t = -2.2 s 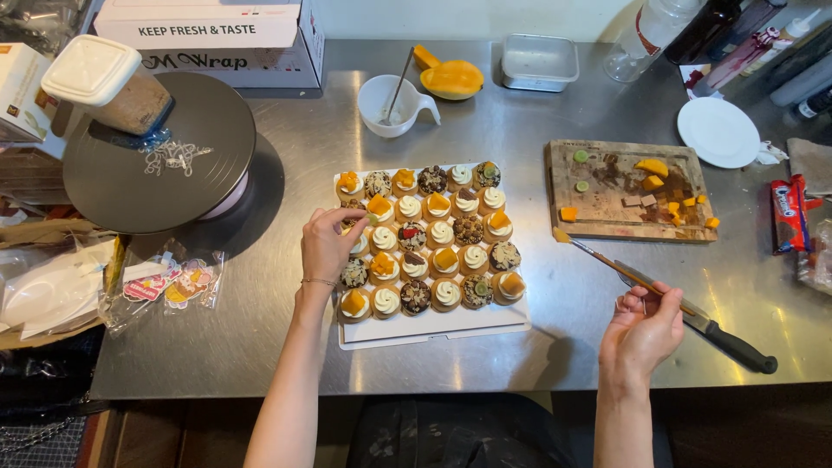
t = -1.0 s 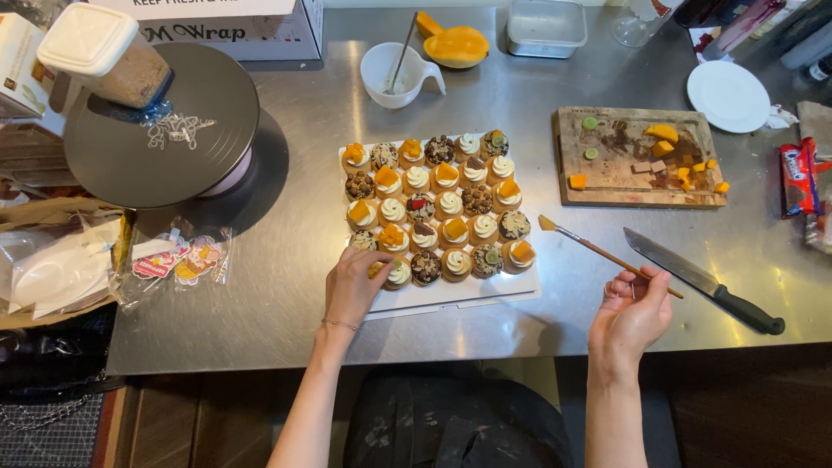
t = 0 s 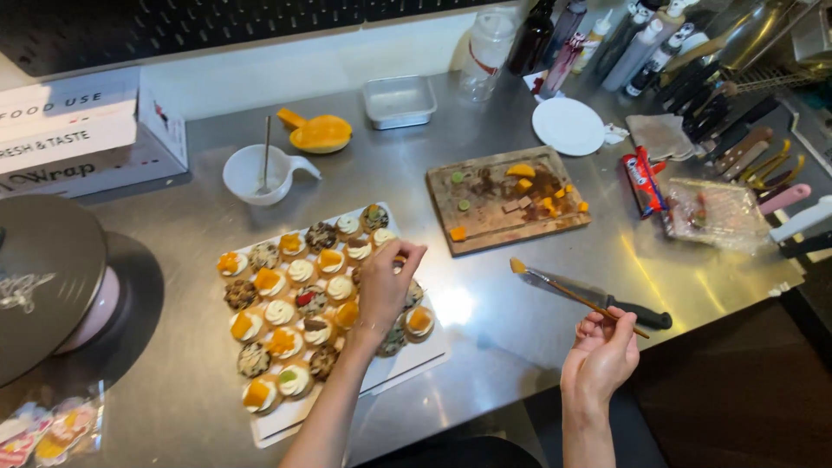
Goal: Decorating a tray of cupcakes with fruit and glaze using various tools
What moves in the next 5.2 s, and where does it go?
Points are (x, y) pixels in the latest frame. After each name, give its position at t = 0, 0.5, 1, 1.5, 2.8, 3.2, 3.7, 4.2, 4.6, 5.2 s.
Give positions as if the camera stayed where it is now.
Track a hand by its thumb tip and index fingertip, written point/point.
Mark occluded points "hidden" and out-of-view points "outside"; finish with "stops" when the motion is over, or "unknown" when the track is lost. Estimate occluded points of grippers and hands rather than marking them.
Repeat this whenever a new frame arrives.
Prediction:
wooden-handled glaze brush: (577, 298) (624, 245) (577, 205) (441, 337) (459, 401) (459, 397) (511, 356) (523, 304) (608, 275) (606, 223)
green grape slice: (456, 177) (462, 196) (469, 221) (356, 355) hidden hidden (297, 376) stops
left hand: (423, 249)/(418, 259) (440, 190)/(445, 181) (466, 222)/(463, 216) (344, 363)/(346, 347) (312, 361)/(307, 356) (312, 362)/(304, 361) (247, 403)/(207, 379) outside (501, 318)/(498, 317) (481, 209)/(469, 199)
right hand: (632, 316)/(611, 314) (674, 248)/(656, 250) (636, 194)/(612, 202) (478, 324)/(461, 331) (504, 400)/(483, 399) (507, 399)/(484, 394) (572, 368)/(543, 365) (585, 318)/(558, 313) (666, 295)/(638, 288) (659, 224)/(634, 227)

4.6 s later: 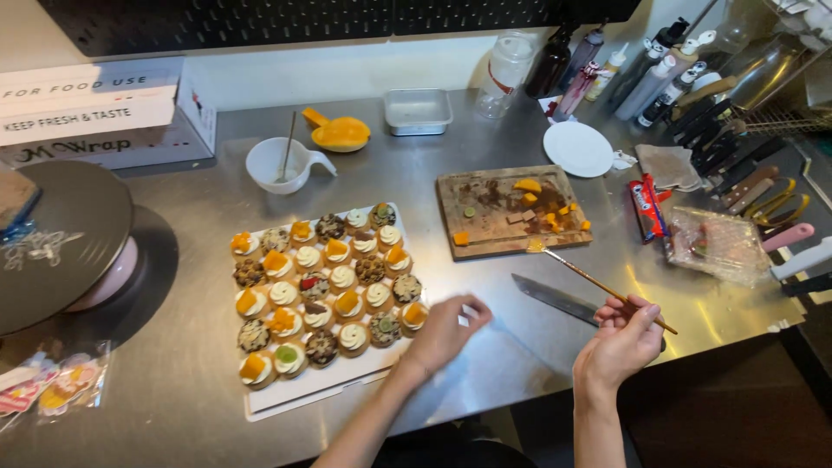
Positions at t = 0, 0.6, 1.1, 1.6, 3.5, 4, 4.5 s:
wooden-handled glaze brush: (601, 286) (604, 237) (472, 276) (459, 311) hidden hidden hidden
green grape slice: (469, 212) (480, 211) (397, 314) (312, 316) hidden hidden hidden
left hand: (493, 319)/(490, 318) (485, 216)/(474, 205) (395, 323)/(391, 307) (314, 323)/(308, 313) unknown
right hand: (656, 309)/(629, 300) (655, 241)/(630, 242) (512, 252)/(495, 268) (499, 301)/(481, 307) (558, 231)/(546, 216) outside outside

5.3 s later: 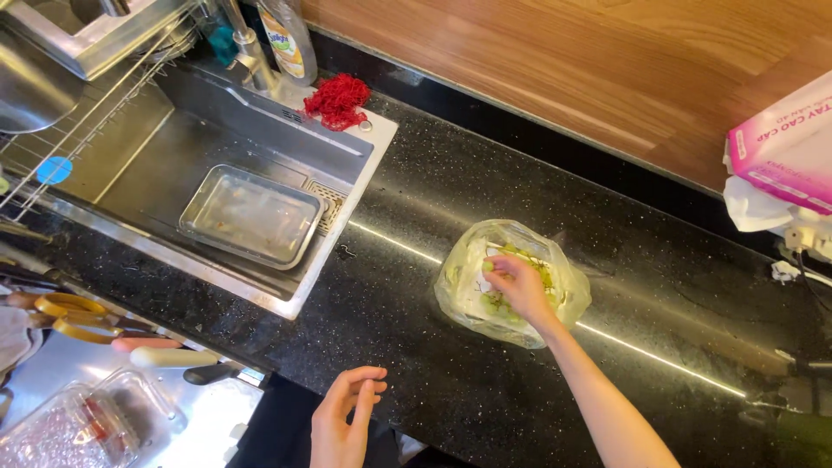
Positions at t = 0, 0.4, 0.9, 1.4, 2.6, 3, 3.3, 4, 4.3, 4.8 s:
green grape: (489, 265) (324, 387) outside outside hidden hidden outside outside hidden hidden
left hand: (369, 382)/(384, 376) (323, 399)/(314, 380) outside outside outside outside outside outside unknown
right hand: (486, 276)/(484, 263) (329, 391)/(318, 377) outside outside outside outside outside outside outside outside

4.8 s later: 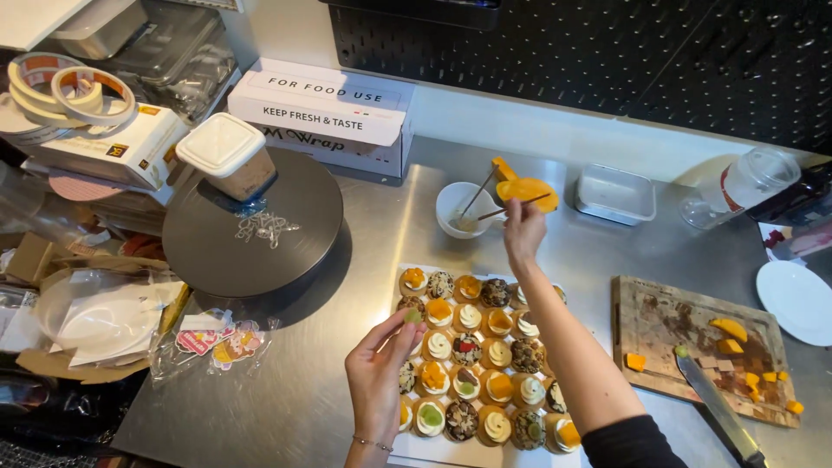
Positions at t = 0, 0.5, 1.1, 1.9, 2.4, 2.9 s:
wooden-handled glaze brush: (507, 208) (566, 324) outside outside outside outside
green grape: (413, 316) (468, 354) (509, 429) hidden hidden hidden
left hand: (413, 329)/(408, 311) (469, 366)/(458, 340) (506, 443)/(497, 413) (507, 337)/(505, 327) (519, 322)/(517, 315) (516, 326)/(514, 317)
right hand: (517, 201)/(507, 210) (602, 296)/(574, 311) (685, 436)/(643, 440) outside outside outside

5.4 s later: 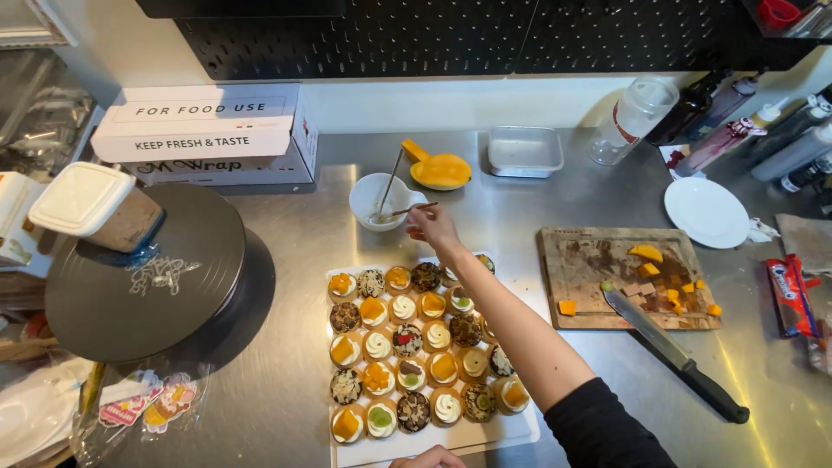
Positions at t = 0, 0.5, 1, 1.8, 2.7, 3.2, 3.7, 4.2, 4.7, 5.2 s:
clear plastic strawberry box: outside outside outside (815, 357) (798, 389) outside (829, 406) (809, 400) (825, 406) (825, 406)
right hand: (413, 210)/(419, 205) (660, 402)/(642, 393) outside (801, 390)/outside (808, 429)/(827, 420) outside outside outside (825, 375)/(818, 373) outside

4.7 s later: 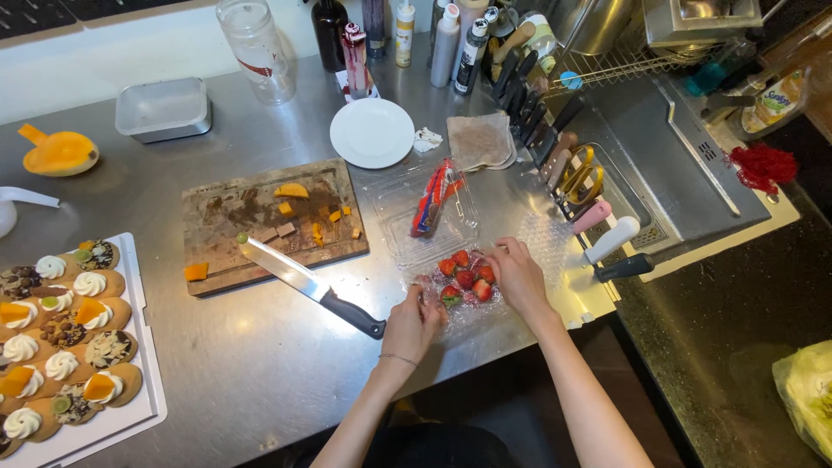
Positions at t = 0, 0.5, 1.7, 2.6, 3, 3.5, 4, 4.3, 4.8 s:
bubble wrap layer with strawberries: (465, 277) (465, 281) (537, 236) stops
red strawberry: hidden hidden (493, 288) (481, 248) (248, 355) (77, 364) (494, 299) (499, 280) (494, 268)
dark red strawberry: hidden hidden hidden (422, 283) (422, 283) (422, 283) (422, 283) (440, 276) (438, 256)
left hand: (431, 310)/(425, 291) (435, 298)/(443, 275) (461, 219)/(468, 208) (365, 336)/(372, 326) (230, 380)/(200, 358) (70, 387)/(81, 350) (384, 316)/(389, 317) (436, 288)/(443, 275) (439, 266)/(432, 243)
right hand: (488, 262)/(489, 261) (491, 260)/(488, 262) (549, 280)/(551, 269) (463, 267)/(477, 248) (266, 381)/(273, 323) (62, 399)/(72, 360) (485, 308)/(502, 295) (496, 287)/(503, 272) (489, 283)/(489, 267)

